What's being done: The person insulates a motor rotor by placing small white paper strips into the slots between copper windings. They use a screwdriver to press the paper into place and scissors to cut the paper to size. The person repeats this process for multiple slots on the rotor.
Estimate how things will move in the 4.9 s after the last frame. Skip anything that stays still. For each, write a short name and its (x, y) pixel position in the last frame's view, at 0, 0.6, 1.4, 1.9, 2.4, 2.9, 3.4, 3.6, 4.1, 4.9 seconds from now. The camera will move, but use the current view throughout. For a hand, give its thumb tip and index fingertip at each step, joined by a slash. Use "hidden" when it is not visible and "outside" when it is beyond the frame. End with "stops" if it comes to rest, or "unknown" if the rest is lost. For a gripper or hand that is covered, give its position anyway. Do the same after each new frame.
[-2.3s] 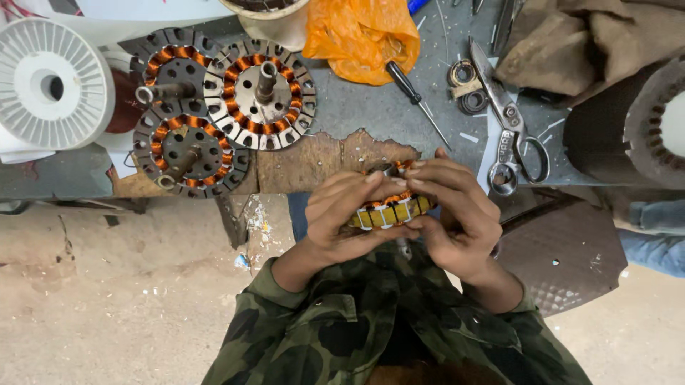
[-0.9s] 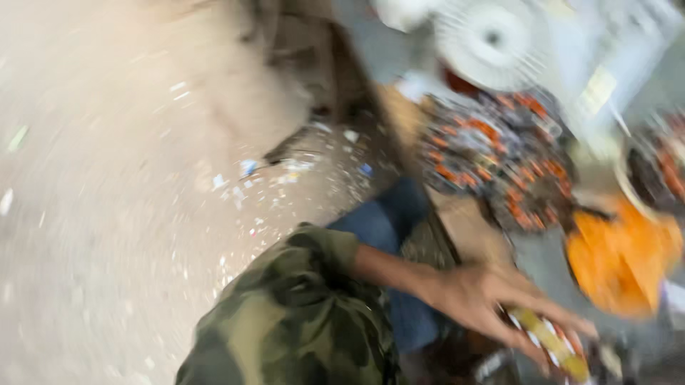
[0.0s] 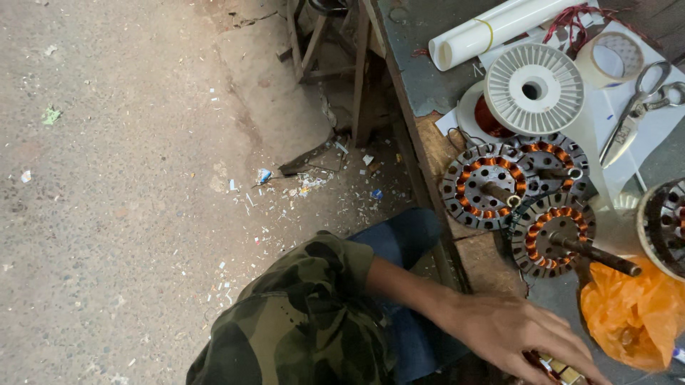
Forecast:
copper-wound rotor with yellow rim: (562, 371) (563, 377) (562, 378) (559, 379) (556, 379) outside outside outside outside outside
left hand: outside/(589, 373) outside outside/(581, 383) outside outside/(586, 384) outside outside outside outside outside
right hand: (322, 285)/(307, 271) (330, 282)/(318, 267) (339, 283)/(333, 269) (435, 287)/(452, 279) outside outside outside outside outside outside

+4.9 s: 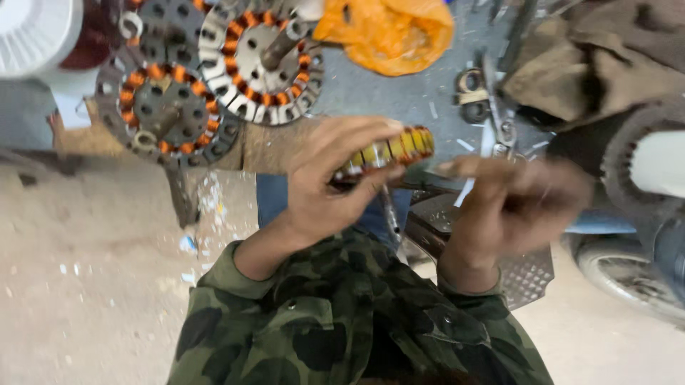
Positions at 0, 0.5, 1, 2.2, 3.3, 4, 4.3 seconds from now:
copper-wound rotor with yellow rim: (385, 153) (383, 121) (385, 99) stops
black-handled screwdriver: (485, 136) (457, 102) stops
large steel scissors with dark handles: (503, 126) (503, 126) (500, 144) (454, 234) (462, 224) (450, 226) (449, 226)
long white paper strip: (482, 155) (482, 155) (482, 155) (540, 170) (512, 142) stops
small white paper piece: hidden hidden hidden hidden (482, 164) (470, 171) (468, 171)
left hand: (393, 163)/(388, 125) (381, 80)/(381, 49) (454, 225)/(470, 214) (469, 181)/(470, 155) (481, 172)/(485, 146) (468, 176)/(468, 142) (465, 176)/(466, 141)
right hand: (489, 167)/(510, 155) (541, 162)/(551, 149) (495, 198)/(525, 154) (437, 273)/(445, 211) (436, 257)/(457, 203) (422, 256)/(448, 201) (427, 251)/(446, 199)

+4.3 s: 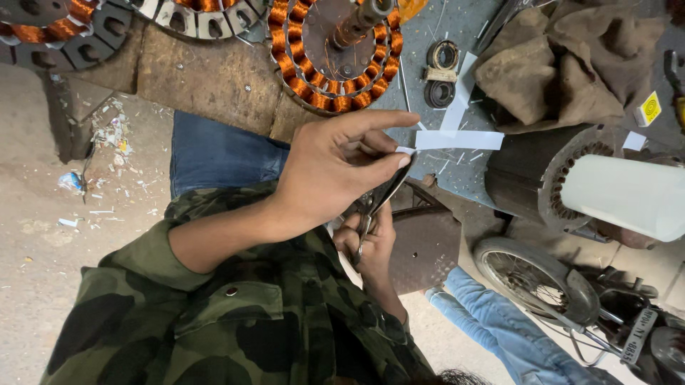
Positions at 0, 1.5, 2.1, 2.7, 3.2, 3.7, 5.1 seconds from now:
copper-wound rotor with yellow rim: (335, 48) (335, 48) outside (333, 137) (329, 147) (338, 154) (332, 151)
large steel scissors with dark handles: (375, 209) hidden hidden (450, 126) stops
small white paper piece: (406, 152) hidden hidden (389, 186) (356, 182) (358, 189) (353, 180)
left hand: (401, 158)/(411, 116) (253, 31)/outside outside (328, 152)/(340, 80) (334, 179)/(347, 114) (341, 183)/(359, 139) (334, 182)/(355, 137)
right hand: (346, 232)/(377, 180) (346, 56)/(344, 42) outside (404, 191)/(421, 188) (349, 196)/(368, 190) (352, 196)/(358, 193) (344, 208)/(346, 180)

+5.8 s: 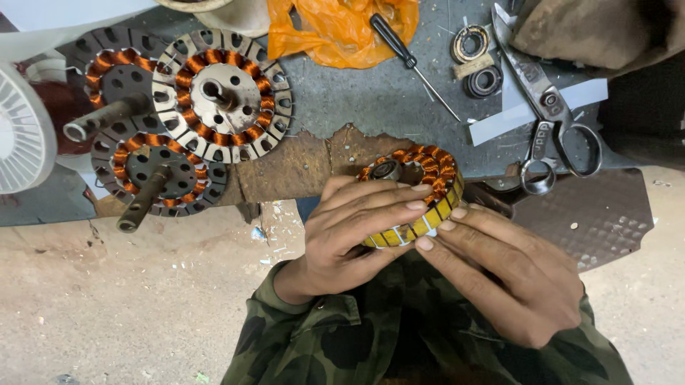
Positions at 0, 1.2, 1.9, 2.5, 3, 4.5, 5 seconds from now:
copper-wound rotor with yellow rim: (411, 199) (394, 204) (394, 219) (387, 217) (380, 223) (364, 218) (369, 218)
black-handled screwdriver: (413, 66) (413, 66) (413, 66) (413, 66) (413, 66) (539, 226) (524, 250)
small white paper piece: (430, 229) (417, 241) (415, 245) (411, 247) (401, 240) hidden hidden
left hand: (417, 242)/(417, 205) (419, 259)/(406, 214) (421, 270)/(400, 219) (414, 265)/(381, 204) (406, 258)/(369, 204) (394, 237)/(384, 195) (397, 230)/(385, 201)
right hand: (443, 266)/(428, 243) (409, 241)/(428, 201) (404, 254)/(425, 205) (407, 258)/(424, 213) (400, 245)/(412, 202) (465, 225)/(511, 211) (476, 230)/(516, 229)

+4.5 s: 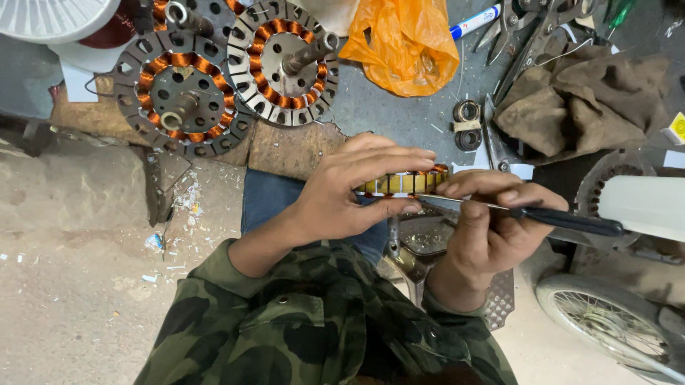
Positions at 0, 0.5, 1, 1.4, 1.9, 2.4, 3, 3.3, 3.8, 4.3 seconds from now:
copper-wound rotor with yellow rim: (400, 182) (404, 182) (407, 184) (407, 160) (419, 133) stops
black-handled screwdriver: (520, 213) (498, 239) (499, 262) (454, 166) (411, 73) stops
large steel scissors with dark handles: (499, 155) (499, 155) (499, 155) (499, 155) (499, 155) (509, 206) (428, 261) (433, 259) (448, 247) (434, 249)
long white paper strip: (487, 169) (487, 169) (487, 169) (487, 169) (487, 169) (470, 203) (493, 207) (504, 211) (511, 185) (511, 185)
left hand: (410, 209)/(427, 164) (416, 203)/(425, 169) (419, 204)/(427, 172) (412, 155)/(410, 99) (404, 164)/(410, 148) (417, 228)/(441, 209) (453, 215)/(459, 196) (461, 215)/(463, 191) (462, 211)/(472, 187) (461, 211)/(463, 178)
right hand: (475, 202)/(510, 195) (470, 216)/(497, 220) (444, 227)/(464, 225) (482, 141)/(508, 124) (498, 224)/(518, 207) (499, 249)/(535, 219) (409, 301)/(422, 251) (403, 286)/(427, 240) (428, 285)/(440, 233) (400, 272)/(433, 229)

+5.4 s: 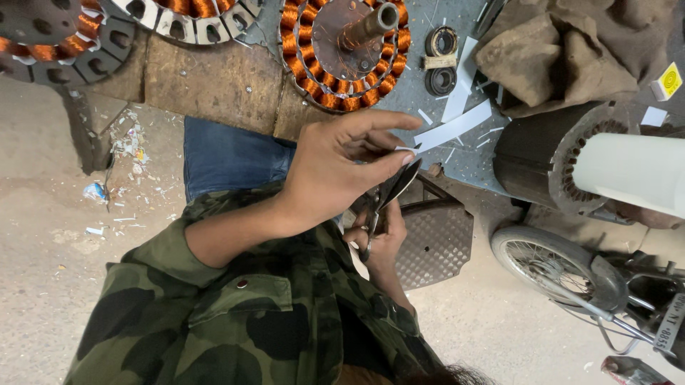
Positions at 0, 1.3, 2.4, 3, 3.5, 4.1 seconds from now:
copper-wound rotor with yellow rim: (344, 46) (344, 46) (317, 61) (328, 135) (330, 136) (333, 139)
large steel scissors with dark handles: (381, 203) (460, 95) stops
small white paper piece: (408, 153) (336, 141) hidden (343, 175) (349, 174) (351, 178)
left hand: (406, 156)/(416, 120) (322, 141)/(332, 112) (317, 49)/outside (320, 182)/(330, 117) (329, 178)/(343, 132) (330, 176)/(342, 137)
right hand: (342, 226)/(381, 180) (365, 150)/(379, 122) (383, 131)/(392, 126) (335, 190)/(349, 185) (341, 196)/(349, 177) (340, 199)/(348, 178)

